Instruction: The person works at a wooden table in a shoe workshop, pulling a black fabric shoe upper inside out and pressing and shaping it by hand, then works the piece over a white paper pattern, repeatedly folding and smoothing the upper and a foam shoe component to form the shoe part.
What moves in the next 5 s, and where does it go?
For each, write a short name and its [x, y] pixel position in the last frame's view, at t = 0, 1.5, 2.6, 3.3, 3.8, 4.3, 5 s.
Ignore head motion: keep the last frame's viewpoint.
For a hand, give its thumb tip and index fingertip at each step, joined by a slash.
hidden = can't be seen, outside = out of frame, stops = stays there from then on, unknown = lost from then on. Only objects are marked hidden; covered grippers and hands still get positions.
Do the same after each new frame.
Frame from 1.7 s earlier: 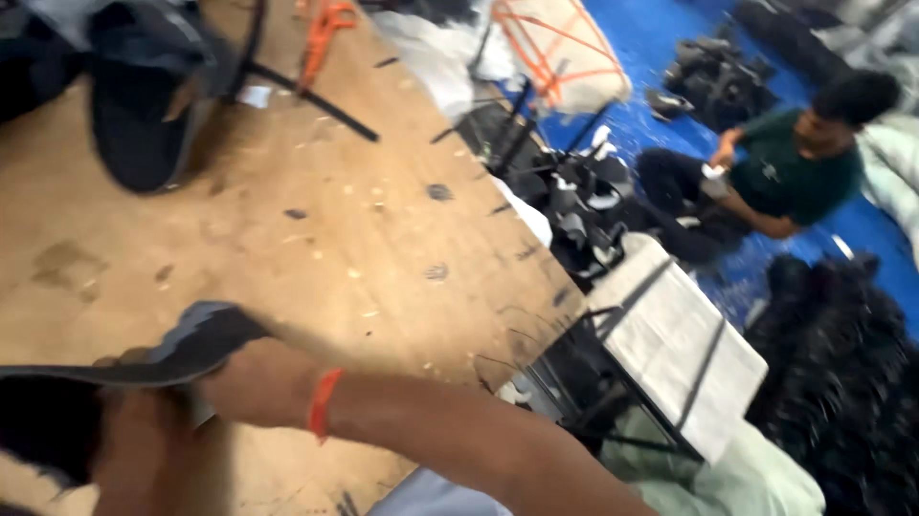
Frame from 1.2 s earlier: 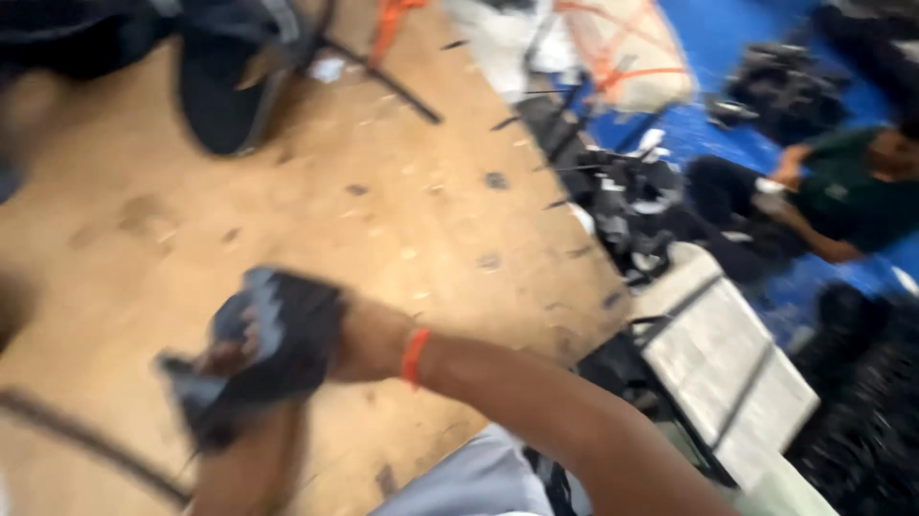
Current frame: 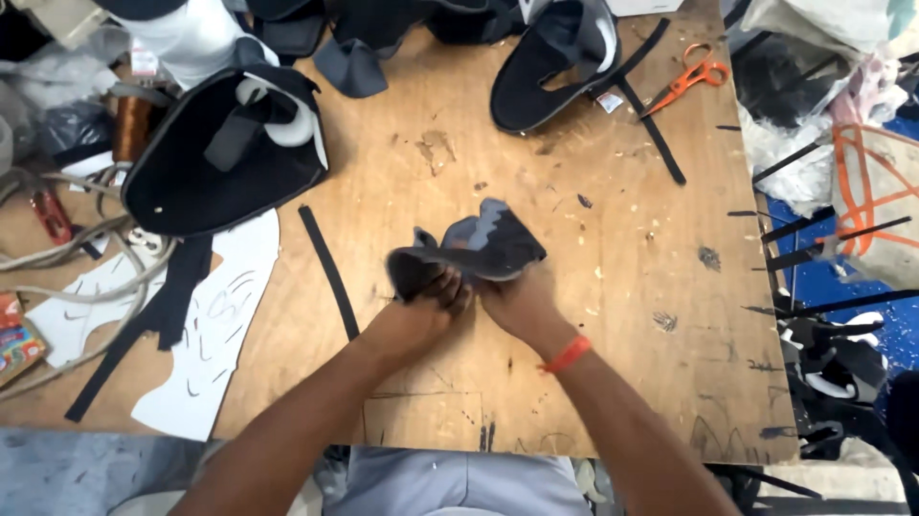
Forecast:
black shoe upper with grey trim: [468, 255] [405, 266] [426, 260] [416, 263] [431, 284] [425, 287] [413, 291]
left hand: [443, 315]/[458, 291] [422, 278]/[429, 259] [448, 270]/[457, 241] [422, 297]/[429, 257] [432, 293]/[431, 260] [448, 354]/[446, 328] [445, 369]/[444, 337]
right hand: [477, 270]/[461, 241] [447, 282]/[437, 268] [461, 296]/[462, 291] [415, 343]/[434, 293] [446, 311]/[448, 293] [429, 304]/[418, 277] [454, 325]/[436, 306]

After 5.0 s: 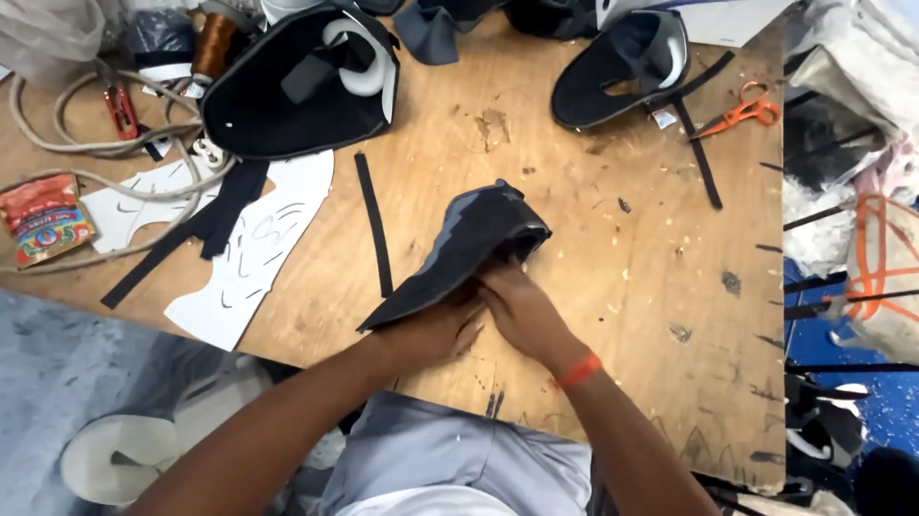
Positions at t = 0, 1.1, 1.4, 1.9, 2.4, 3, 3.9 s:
black shoe upper with grey trim: [462, 248] [524, 231] [532, 233] [538, 233] [549, 235] [546, 226] [556, 225]
left hand: [479, 328]/[482, 298] [486, 250]/[487, 232] [478, 250]/[484, 230] [490, 254]/[491, 242] [503, 250]/[509, 240] [500, 272]/[507, 232] [510, 329]/[521, 257]
right hand: [494, 289]/[480, 267] [511, 262]/[498, 230] [518, 241]/[507, 219] [520, 235]/[518, 211] [534, 240]/[527, 219] [542, 238]/[528, 212] [546, 236]/[539, 210]

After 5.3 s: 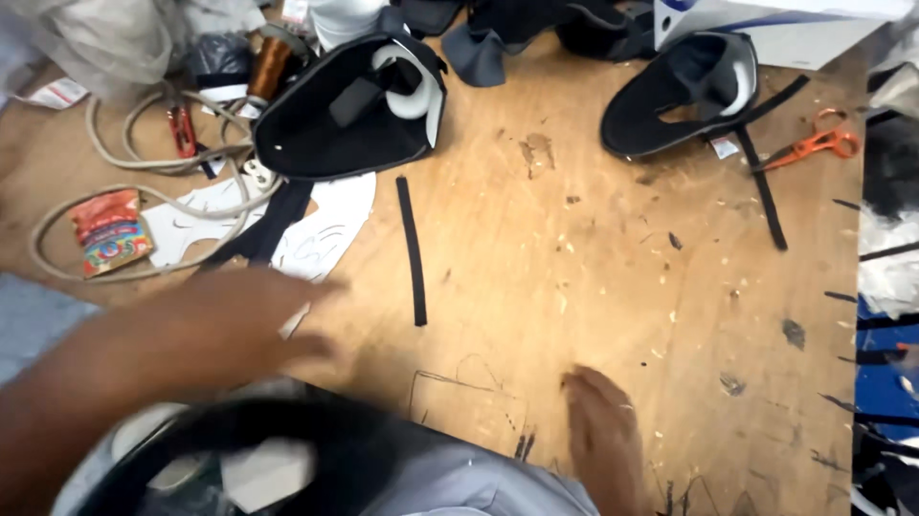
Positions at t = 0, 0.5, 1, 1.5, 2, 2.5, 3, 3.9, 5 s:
black shoe upper with white foam padding: [353, 107] [405, 114] [555, 399] [540, 292] [501, 261] [541, 260] [562, 255] [552, 264] [560, 218]
black shoe upper with grey collar: hidden hidden [432, 37] [429, 111] stops
left hand: [320, 316]/[346, 261] [367, 145]/[360, 121] [551, 425]/[547, 391] [559, 199]/[548, 189] [513, 310]/[525, 269] [516, 313]/[513, 291] [520, 299]/[533, 271] [512, 312]/[520, 289] [552, 294]/[542, 255]
right hand: [557, 411]/[544, 392] [567, 392]/[571, 375] [602, 396]/[613, 345] [602, 319]/[605, 289] [522, 325]/[527, 364] [557, 270]/[558, 271] [570, 282]/[565, 273] [569, 284]/[563, 284] [541, 228]/[549, 226]

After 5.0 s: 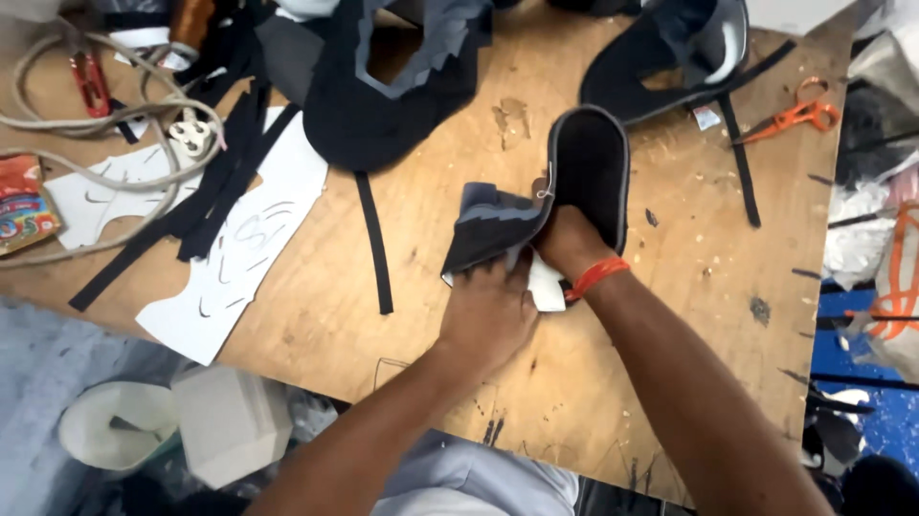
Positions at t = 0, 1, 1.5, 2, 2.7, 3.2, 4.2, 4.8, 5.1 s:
black shoe upper with white foam padding: [543, 208] [522, 267] [520, 263] [505, 248] [471, 251] [456, 234] [538, 299] [549, 286] [552, 280]
left hand: [531, 296]/[522, 251] [539, 297]/[543, 270] [519, 302]/[530, 272] unknown
right hand: [522, 217]/[529, 214] [521, 263]/[526, 258] [523, 271]/[529, 262] [503, 277]/[507, 259] [561, 294]/[558, 279] [494, 302]/[490, 291] [547, 338]/[547, 287] [547, 308]/[538, 296] [584, 319]/[571, 291]

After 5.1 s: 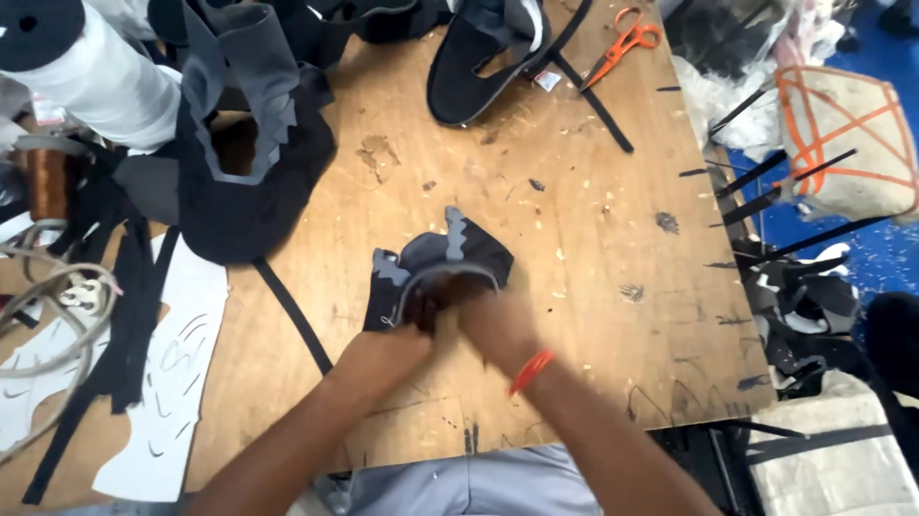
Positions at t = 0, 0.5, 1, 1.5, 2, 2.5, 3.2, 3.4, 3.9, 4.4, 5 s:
black shoe upper with white foam padding: [438, 272] [417, 282] [330, 294] [306, 295] [329, 293] [321, 291] [327, 298] [318, 288] [313, 279] [325, 316] [363, 287]
left hand: [413, 338]/[430, 306] [453, 398]/[451, 391] [341, 302]/[343, 275] [341, 317]/[325, 271] [349, 312]/[349, 278] [353, 301]/[343, 286] [345, 293]/[328, 253] [340, 290]/[339, 255] [340, 280]/[344, 261] [356, 324]/[353, 283] [394, 287]/[396, 256]
right hand: [475, 294]/[453, 275] [371, 336]/[372, 272] [391, 278]/[389, 274] [365, 296]/[377, 294] [376, 280]/[369, 265] [369, 279]/[372, 274] [389, 289]/[390, 286] [386, 287]/[380, 282] [380, 284]/[372, 271] [385, 314]/[382, 303] [419, 294]/[410, 281]

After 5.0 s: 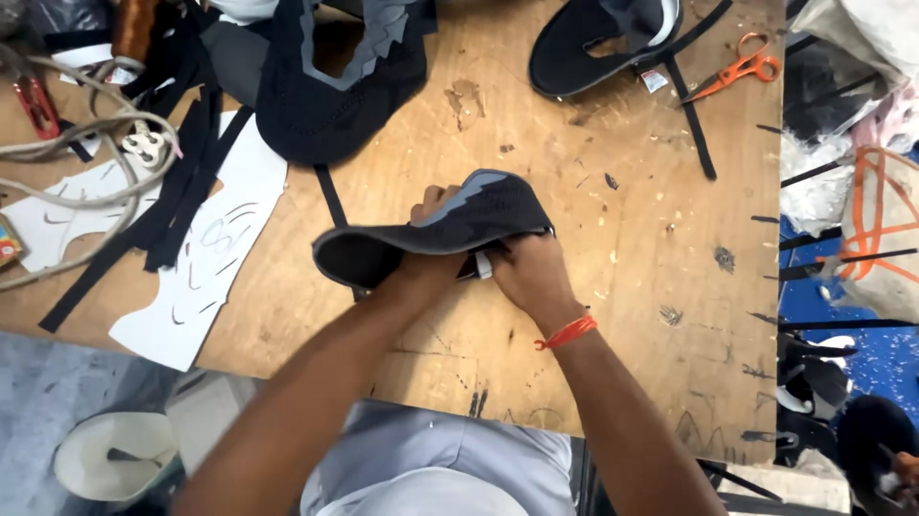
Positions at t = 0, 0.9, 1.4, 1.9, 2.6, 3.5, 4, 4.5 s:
black shoe upper with white foam padding: [438, 226] [436, 216] [435, 223] [428, 220] [434, 242] [480, 241] [497, 248] [506, 238]
left hand: [467, 236]/[478, 206] [458, 229]/[474, 201] [439, 251]/[447, 199] [437, 249]/[448, 210] [462, 342]/[448, 303] [428, 276]/[437, 244] [433, 265]/[446, 240] [448, 262]/[453, 250]
right hand: [491, 250]/[486, 235] [476, 265]/[480, 257] [440, 309]/[464, 252] [460, 274]/[463, 251] [449, 293]/[433, 259] [468, 273]/[439, 240] [481, 266]/[467, 237] [465, 233]/[469, 211]

